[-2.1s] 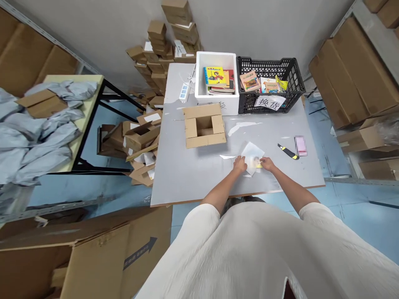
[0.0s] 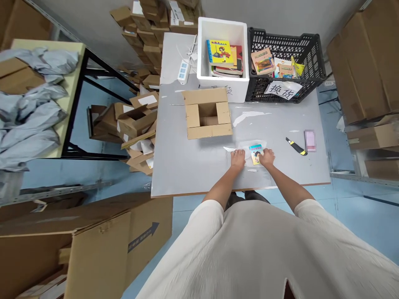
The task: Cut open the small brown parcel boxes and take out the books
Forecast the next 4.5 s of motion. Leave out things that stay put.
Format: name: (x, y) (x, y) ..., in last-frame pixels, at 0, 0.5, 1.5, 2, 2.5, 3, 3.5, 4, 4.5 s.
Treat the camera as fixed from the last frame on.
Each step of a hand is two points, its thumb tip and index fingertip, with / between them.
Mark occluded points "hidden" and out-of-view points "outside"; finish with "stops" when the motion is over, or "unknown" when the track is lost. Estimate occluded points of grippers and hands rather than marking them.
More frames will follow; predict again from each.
white wrapping sheet: (246, 154) (239, 155) (225, 125) (210, 118) (209, 113) stops
small blue and yellow book: (256, 154) (260, 151) (253, 162) (253, 162) (253, 162) (253, 162) (258, 153) (257, 154) (259, 146)
left hand: (245, 160)/(245, 152) (229, 161)/(231, 159) (224, 136)/(229, 132) (206, 131)/(209, 118) (203, 134)/(211, 127) (242, 145)/(250, 140) (255, 161)/(256, 155) (252, 160)/(253, 155) (249, 150)/(250, 146)
right hand: (260, 154)/(262, 151) (265, 152)/(265, 148) (226, 130)/(228, 126) (217, 117)/(213, 117) (216, 124)/(209, 120) (260, 136)/(253, 132) (264, 156)/(260, 151) (262, 159)/(258, 153) (260, 150)/(260, 148)

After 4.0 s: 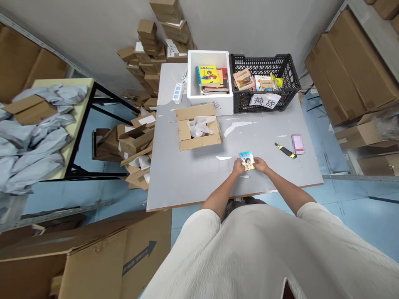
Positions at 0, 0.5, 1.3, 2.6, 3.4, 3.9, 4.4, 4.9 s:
small blue and yellow book: (247, 160) (246, 152) (232, 145) (231, 145) (262, 113) (261, 84) stops
left hand: (245, 167)/(244, 162) (239, 157)/(239, 154) (232, 141)/(233, 146) (229, 141)/(230, 146) (257, 124)/(257, 124) (258, 104)/(254, 102) (255, 115)/(254, 112) (235, 128)/(235, 124)
right hand: (254, 165)/(251, 160) (250, 156)/(250, 155) (240, 148)/(238, 143) (238, 151)/(242, 151) (266, 121)/(267, 122) (266, 101)/(268, 100) (263, 114)/(264, 113) (243, 128)/(244, 126)

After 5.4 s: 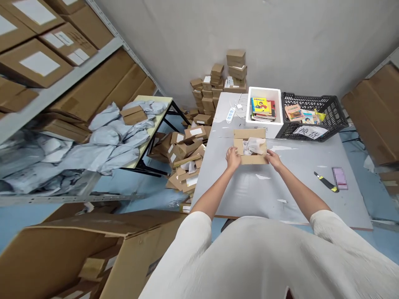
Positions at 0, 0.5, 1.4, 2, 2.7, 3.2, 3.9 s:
open small cardboard box: (250, 147) (244, 151) (186, 145) (189, 171) stops
left hand: (239, 156)/(239, 149) (232, 162)/(230, 154) (172, 167)/(168, 160) (176, 169)/(175, 162) (175, 201)/(174, 192) (122, 257)/(120, 247) outside
right hand: (264, 155)/(263, 150) (255, 159)/(256, 155) (199, 155)/(203, 144) (204, 163)/(206, 158) (194, 189)/(194, 185) (126, 247)/(128, 242) (75, 292)/(78, 286)

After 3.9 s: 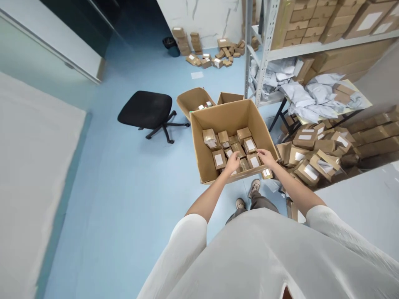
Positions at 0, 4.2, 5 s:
long brown labelled parcel: (210, 139) outside outside
left hand: (238, 158)/(241, 152) (365, 219)/(372, 207) (355, 208)/(362, 199)

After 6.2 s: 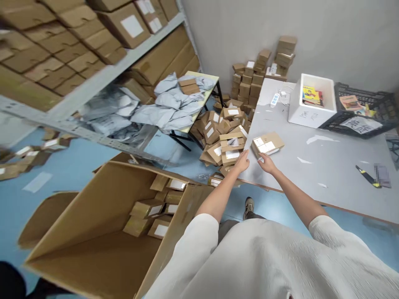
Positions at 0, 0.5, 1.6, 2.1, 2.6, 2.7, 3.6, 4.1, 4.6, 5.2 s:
brown parcel with yellowish tape: (147, 209) (147, 209) (147, 209) (147, 209) (146, 208) (148, 207) (115, 195) (159, 154) (234, 141) (268, 139)
left hand: (249, 160)/(250, 149) (190, 184)/(187, 171) (147, 228)/(142, 224) (147, 220)/(142, 217) (152, 214)/(146, 215) (153, 214)/(146, 214) (117, 217)/(98, 210) (155, 188)/(145, 173) (229, 164)/(228, 151) (266, 154)/(266, 143)
right hand: (257, 161)/(256, 154) (195, 178)/(191, 172) (153, 211)/(149, 211) (151, 213)/(151, 209) (145, 214)/(146, 207) (148, 212)/(148, 205) (114, 207)/(115, 193) (155, 182)/(158, 168) (235, 158)/(235, 150) (271, 151)/(272, 146)

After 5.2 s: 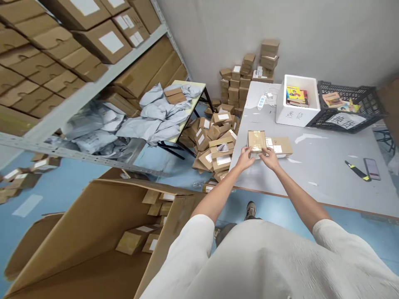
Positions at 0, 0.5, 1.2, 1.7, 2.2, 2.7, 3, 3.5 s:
brown parcel with yellowish tape: (257, 142) (262, 142) (268, 143) stops
left hand: (254, 159)/(253, 147) (258, 159)/(260, 148) (210, 177)/(209, 164) (139, 233)/(135, 220) (129, 248)/(125, 239) (160, 222)/(159, 215) (172, 213)/(170, 207) (176, 212)/(175, 207)
right hand: (259, 154)/(260, 149) (265, 156)/(266, 148) (217, 169)/(213, 164) (147, 216)/(141, 214) (140, 220)/(138, 218) (168, 205)/(169, 198) (175, 201)/(175, 193) (177, 201)/(176, 192)

